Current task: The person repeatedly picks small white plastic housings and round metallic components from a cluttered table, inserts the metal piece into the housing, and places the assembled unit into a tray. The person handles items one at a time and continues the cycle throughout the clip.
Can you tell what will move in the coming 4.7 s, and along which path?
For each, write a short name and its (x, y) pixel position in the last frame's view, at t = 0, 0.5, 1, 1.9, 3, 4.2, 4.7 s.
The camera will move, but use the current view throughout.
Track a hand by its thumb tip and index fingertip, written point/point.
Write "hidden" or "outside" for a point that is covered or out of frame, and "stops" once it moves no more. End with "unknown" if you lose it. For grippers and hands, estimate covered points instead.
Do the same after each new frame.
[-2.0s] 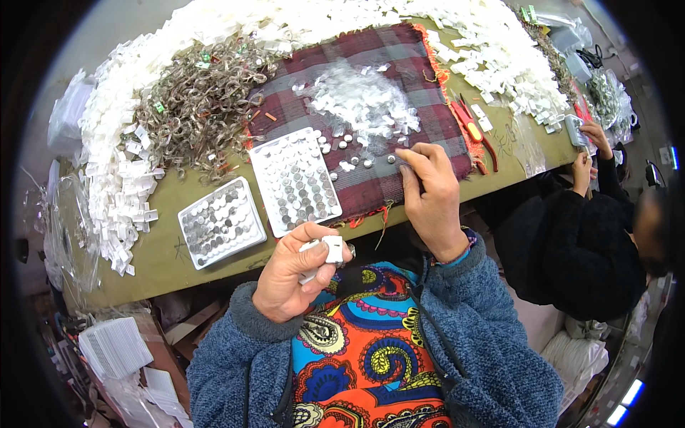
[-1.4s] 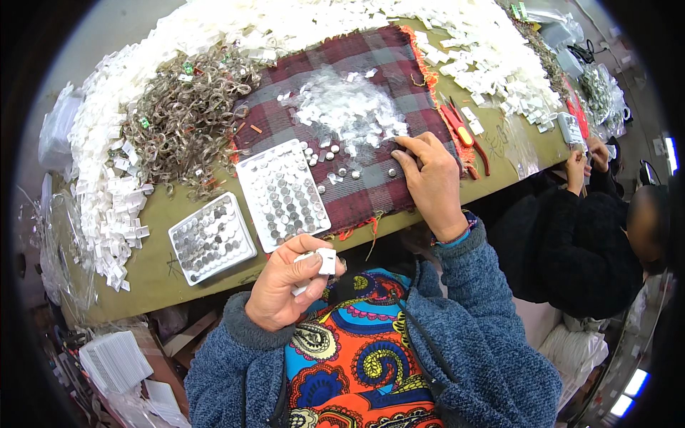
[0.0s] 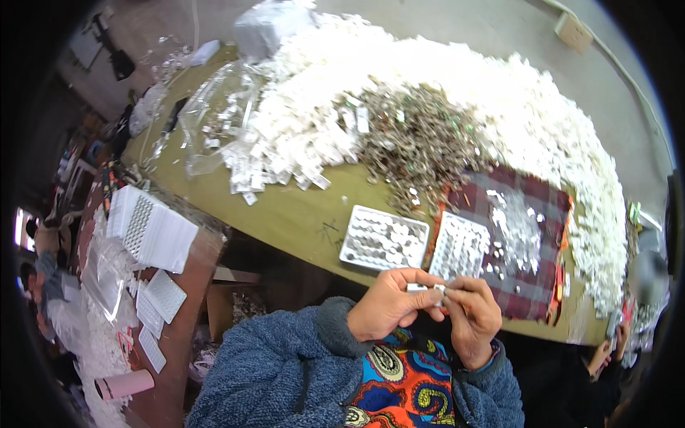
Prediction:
white plastic housing: (439, 293) (229, 114) hidden hidden hidden hidden hidden
white plastic housing: (415, 290) (222, 125) hidden hidden hidden hidden hidden
white plastic housing: hidden hidden hidden hidden hidden (424, 255) (450, 284)
coiled wire with small green circuit board: hidden hidden hidden (418, 201) (438, 292) (429, 300) (460, 298)
left hand: (436, 291)/(443, 283) (246, 118)/(244, 107) (357, 153)/(358, 153) (411, 203)/(416, 195) (430, 303)/(430, 298) (412, 246)/(416, 236) (446, 303)/(452, 288)
right hand: (447, 298)/(448, 291) (460, 288)/(460, 282) (447, 299)/(449, 291) (456, 255)/(458, 229) (441, 297)/(442, 284) (438, 299)/(438, 295) (465, 301)/(462, 295)

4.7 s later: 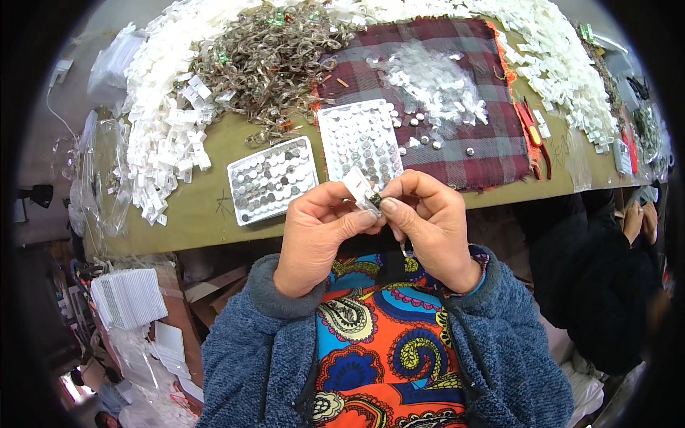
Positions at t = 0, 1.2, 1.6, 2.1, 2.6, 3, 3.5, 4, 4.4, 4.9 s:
white plastic housing: (361, 189) (359, 211) (355, 191) (361, 196) (360, 211) (351, 198) (360, 196) (352, 192) (346, 197) (340, 197)
coiled wire with small green circuit board: (377, 201) (376, 207) (372, 203) (375, 208) (378, 207) (366, 210) (372, 211) (364, 205) stops
left hand: (368, 214)/(368, 192) (360, 222)/(361, 200) (357, 207)/(366, 189) (361, 209)/(365, 193) (360, 225)/(362, 204) (354, 214)/(357, 192) (361, 213)/(364, 197) (353, 205)/(358, 191) (364, 210)/(360, 194) (352, 203)/(348, 191)
right hand: (385, 202)/(380, 197) (384, 205)/(381, 201) (379, 202)/(376, 199) (380, 210)/(380, 208) (385, 207)/(382, 205) (374, 210)/(371, 207) (378, 211)/(376, 213) (371, 217)/(370, 198) (382, 222)/(381, 202) (385, 218)/(378, 200)

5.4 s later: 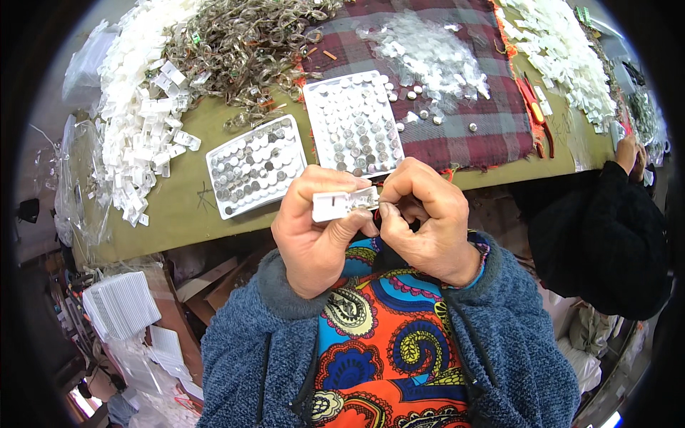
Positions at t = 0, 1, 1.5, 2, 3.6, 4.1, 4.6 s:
white plastic housing: (345, 203) (352, 217) (367, 192) (377, 197) (372, 186) (367, 183) (377, 197)
coiled wire with small green circuit board: (371, 200) (371, 208) (373, 215) (380, 217) hidden hidden hidden
left hand: (365, 213)/(352, 190) (371, 222)/(359, 201) (361, 200)/(374, 188) (373, 210)/(381, 197) (362, 206)/(378, 190) (364, 202)/(377, 188) (374, 212)/(382, 201)
right hand: (382, 207)/(388, 203) (378, 208)/(382, 208) (387, 215)/(393, 207) (410, 177)/(411, 170) (390, 209)/(377, 195) (384, 215)/(368, 200) (406, 151)/(397, 128)

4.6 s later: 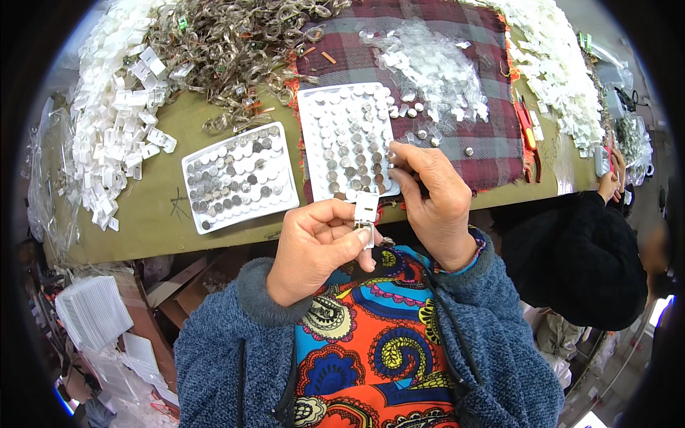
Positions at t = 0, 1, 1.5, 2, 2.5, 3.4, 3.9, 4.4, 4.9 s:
white plastic housing: (366, 217) (339, 215) (384, 233) (376, 241) (393, 239) (392, 233) (391, 251) (379, 255) (388, 252)
left hand: (362, 232)/(370, 221) (336, 229)/(350, 215) (380, 249)/(386, 239) (365, 230)/(390, 231) (380, 223)/(395, 235) (380, 238)/(397, 222) (390, 245)/(401, 234) (378, 250)/(390, 239) (386, 245)/(397, 237)
right hand: (399, 169)/(394, 146) (363, 254)/(353, 237) (378, 220)/(379, 218) (380, 260)/(391, 247) (388, 252)/(407, 243) (393, 240)/(408, 239) (493, 134)/(495, 127) (497, 142)/(498, 136) (471, 137)/(470, 126)

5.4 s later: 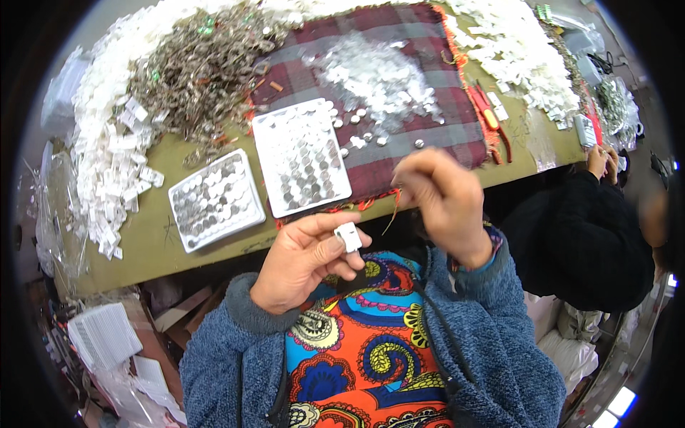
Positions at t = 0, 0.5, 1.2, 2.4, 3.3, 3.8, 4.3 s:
white plastic housing: (348, 238) (336, 250) (328, 255) (299, 312) (314, 284) (345, 253) (274, 225)
white tray of button batteries: (301, 157) (301, 157) (301, 157) (301, 157) (297, 155) (299, 163) (285, 162)
left hand: (337, 237)/(356, 216) (328, 248)/(337, 230) (319, 258)/(325, 242) (293, 318)/(322, 306) (311, 295)/(333, 284) (345, 255)/(363, 229) unknown
right hand: (406, 175)/(402, 176) (361, 249)/(327, 232) (346, 250)/(344, 248) (447, 132)/(447, 136) (348, 122)/(327, 88) (367, 141)/(346, 126) (333, 188)/(331, 167)

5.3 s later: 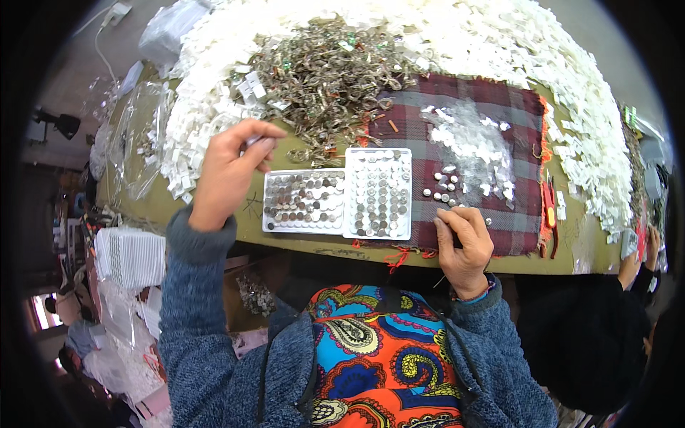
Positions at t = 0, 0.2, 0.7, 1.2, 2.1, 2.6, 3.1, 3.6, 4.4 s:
white plastic housing: (253, 142) hidden hidden hidden hidden hidden (304, 256) (302, 268) hidden
coiled wire with small green circuit board: hidden hidden hidden hidden (384, 252) (367, 266) (340, 268) (341, 272) (371, 263)
left hand: (275, 141)/(279, 140) (291, 154)/(289, 146) (297, 136)/(290, 139) (287, 137)/(284, 137) (370, 277)/(368, 277) (364, 277)/(375, 256) (329, 264)/(335, 250) (331, 274)/(333, 266) (252, 161)/(261, 150)
right hand: (437, 219)/(441, 211) (437, 220)/(440, 211) (437, 220)/(440, 213) (447, 215)/(450, 210) (387, 257)/(381, 247) (378, 266)/(370, 247) (345, 261)/(343, 262) (345, 261)/(341, 279) (373, 265)/(375, 260)

